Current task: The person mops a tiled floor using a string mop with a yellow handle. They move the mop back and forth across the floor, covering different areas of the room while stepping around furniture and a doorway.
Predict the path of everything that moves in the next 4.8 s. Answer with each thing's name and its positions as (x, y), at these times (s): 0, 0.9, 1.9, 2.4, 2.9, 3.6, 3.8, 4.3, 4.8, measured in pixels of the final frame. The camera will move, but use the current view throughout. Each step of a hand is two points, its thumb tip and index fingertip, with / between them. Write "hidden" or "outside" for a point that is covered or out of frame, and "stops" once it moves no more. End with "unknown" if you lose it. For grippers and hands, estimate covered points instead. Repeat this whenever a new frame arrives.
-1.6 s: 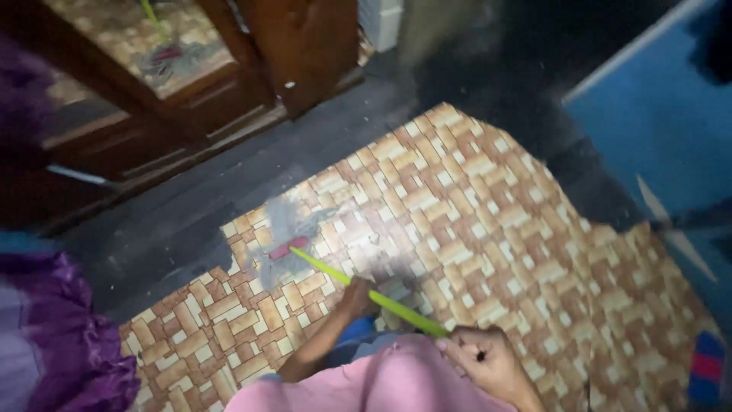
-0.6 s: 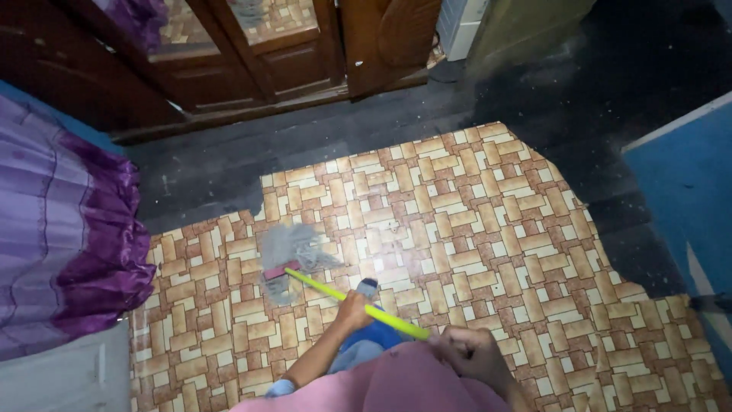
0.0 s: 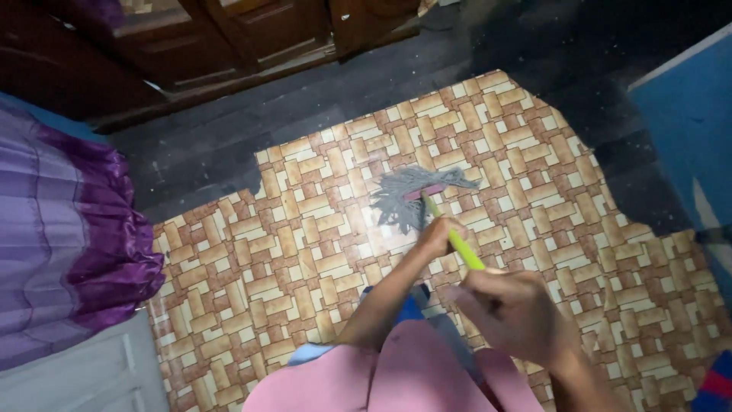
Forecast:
string mop with yellow handle: (435, 212) (438, 221) (451, 239) (328, 283) (541, 276) (453, 308) (529, 291) (621, 234) (587, 215)
left hand: (465, 239)/(459, 247) (473, 264)/(471, 266) (481, 280)/(475, 285) (368, 311)/(369, 314) (556, 311)/(549, 317) (461, 333)/(462, 332) (532, 326)/(531, 329) (591, 280)/(602, 278) (570, 261)/(578, 258)
right hand: (455, 295)/(482, 317) (459, 341)/(472, 365) (448, 379)/(462, 404) (424, 380)/(428, 397) outside outside outside outside outside

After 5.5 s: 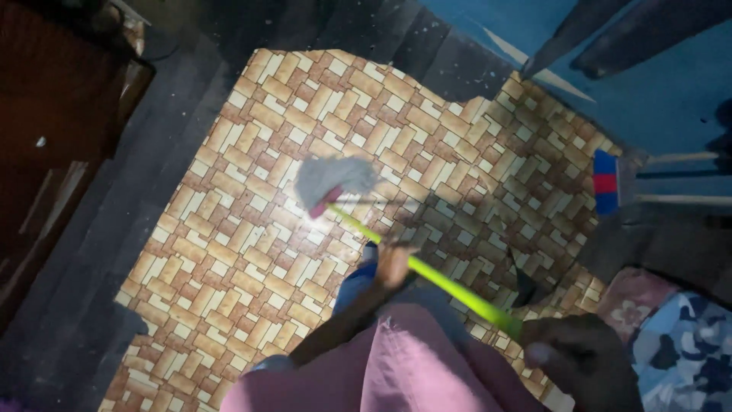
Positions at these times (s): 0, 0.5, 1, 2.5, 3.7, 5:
string mop with yellow handle: (364, 231) (426, 161) (344, 278) (465, 244) (405, 332) (432, 374)
left hand: (419, 261)/(423, 247) (463, 199)/(471, 189) (397, 273)/(395, 266) (518, 255)/(524, 246) (458, 316)/(461, 312) (442, 359)/(439, 354)
right hand: (532, 347)/(522, 337) (517, 287)/(515, 296) (509, 314)/(502, 339) (668, 358)/(678, 376) outside outside

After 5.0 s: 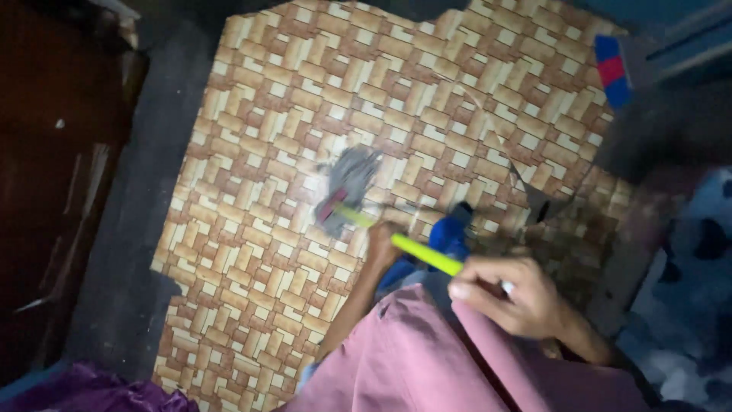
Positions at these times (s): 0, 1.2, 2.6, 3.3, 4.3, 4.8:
string mop with yellow handle: (361, 220) (429, 199) (545, 3) outside (650, 57) (646, 93)
left hand: (408, 242)/(404, 238) (463, 219)/(464, 213) (580, 75)/(584, 65) (627, 41)/(622, 42) (657, 117)/(655, 121) (641, 164)/(642, 164)
right hand: (454, 286)/(455, 299) (616, 209)/(607, 229) outside outside outside outside

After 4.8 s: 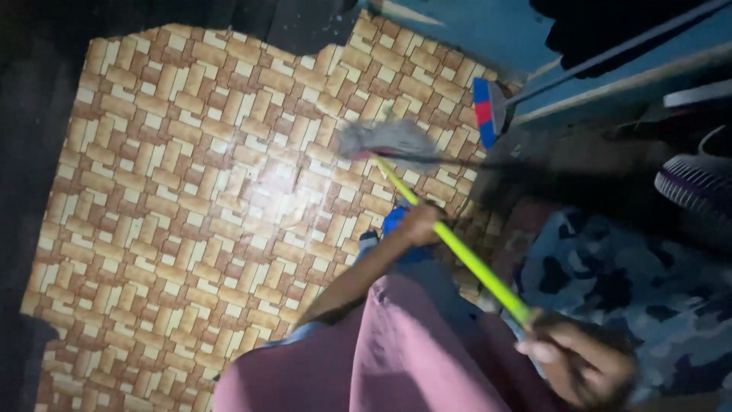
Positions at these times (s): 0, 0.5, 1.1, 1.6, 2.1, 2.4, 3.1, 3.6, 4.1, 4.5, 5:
string mop with yellow handle: (403, 188) (418, 217) (257, 297) (283, 181) (328, 281) (311, 233) (402, 317) (436, 361) (421, 370) (417, 402) (390, 387)
left hand: (444, 230)/(443, 231) (469, 250)/(468, 241) (338, 257)/(339, 260) (362, 149)/(362, 147) (375, 213)/(382, 217) (346, 155)/(351, 157) (418, 227)/(420, 230) (427, 268)/(438, 269) (404, 273)/(417, 273) (398, 304)/(410, 300) (384, 289)/(387, 288)
right hand: (536, 341)/(521, 342) (512, 384)/(510, 385) (363, 338)/(375, 349) (356, 277)/(372, 276) (411, 221)/(435, 222) (418, 232)/(427, 224) (494, 267)/(508, 256) (525, 364)/(535, 343) outside/(563, 394) (468, 406)/(481, 388) (424, 402)/(434, 381)

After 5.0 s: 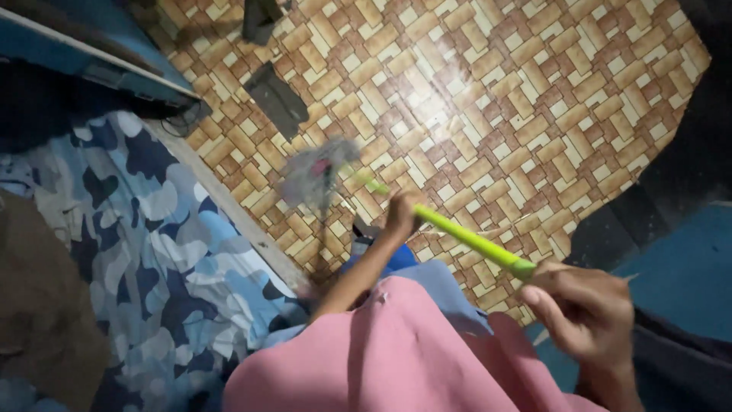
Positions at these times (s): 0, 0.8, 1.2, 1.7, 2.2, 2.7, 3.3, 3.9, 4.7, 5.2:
string mop with yellow handle: (373, 185) (285, 176) (343, 42) (221, 126) (288, 25) (210, 94) (222, 54) (298, 26) (236, 204) (196, 114)
left hand: (418, 211)/(419, 216) (357, 205)/(357, 206) (407, 105)/(400, 111) (306, 162)/(303, 168) (367, 83)/(363, 88) (290, 127)/(290, 127) (307, 112)/(303, 109) (362, 91)/(361, 97) (328, 206)/(321, 213) (264, 129)/(266, 136)
right hand: (518, 291)/(519, 305) (421, 202)/(418, 213) (363, 140)/(371, 156) (311, 118)/(311, 133) (308, 67)/(312, 89) (266, 103)/(281, 128) (244, 102)/(254, 125) (287, 105)/(300, 129) (213, 96)/(234, 129) (266, 169)/(275, 184)

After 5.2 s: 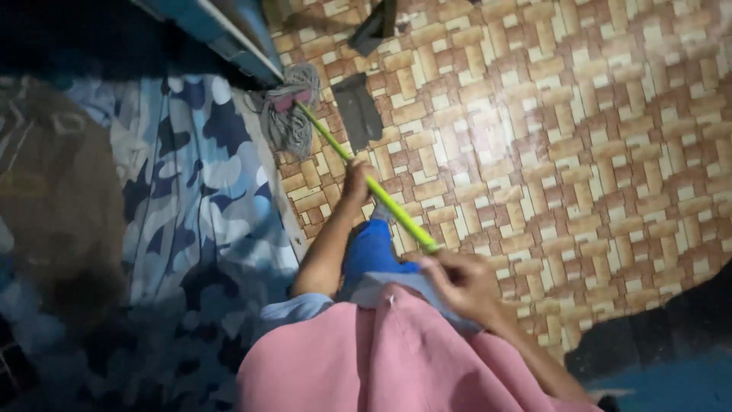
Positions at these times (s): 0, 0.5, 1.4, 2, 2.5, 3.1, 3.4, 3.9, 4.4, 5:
string mop with yellow handle: (335, 145) (501, 180) (501, 121) (375, 132) (533, 78) (470, 73) (548, 4) (414, 17) (498, 11) (519, 112)
left hand: (369, 159)/(367, 164) (520, 218)/(509, 231) (504, 184)/(500, 186) (417, 183)/(420, 174) (541, 134)/(535, 140) (485, 138)/(488, 135) (536, 90)/(524, 97) (429, 106)/(431, 110) (484, 104)/(483, 103) (486, 195)/(492, 197)
right hand: (421, 257)/(420, 269) (587, 313)/(602, 315) (514, 263)/(515, 250) (523, 214)/(519, 201) (608, 199)/(604, 181) (637, 158)/(634, 142) (553, 111)/(554, 87) (532, 101)/(529, 83) (518, 102)/(523, 79) (555, 214)/(567, 196)

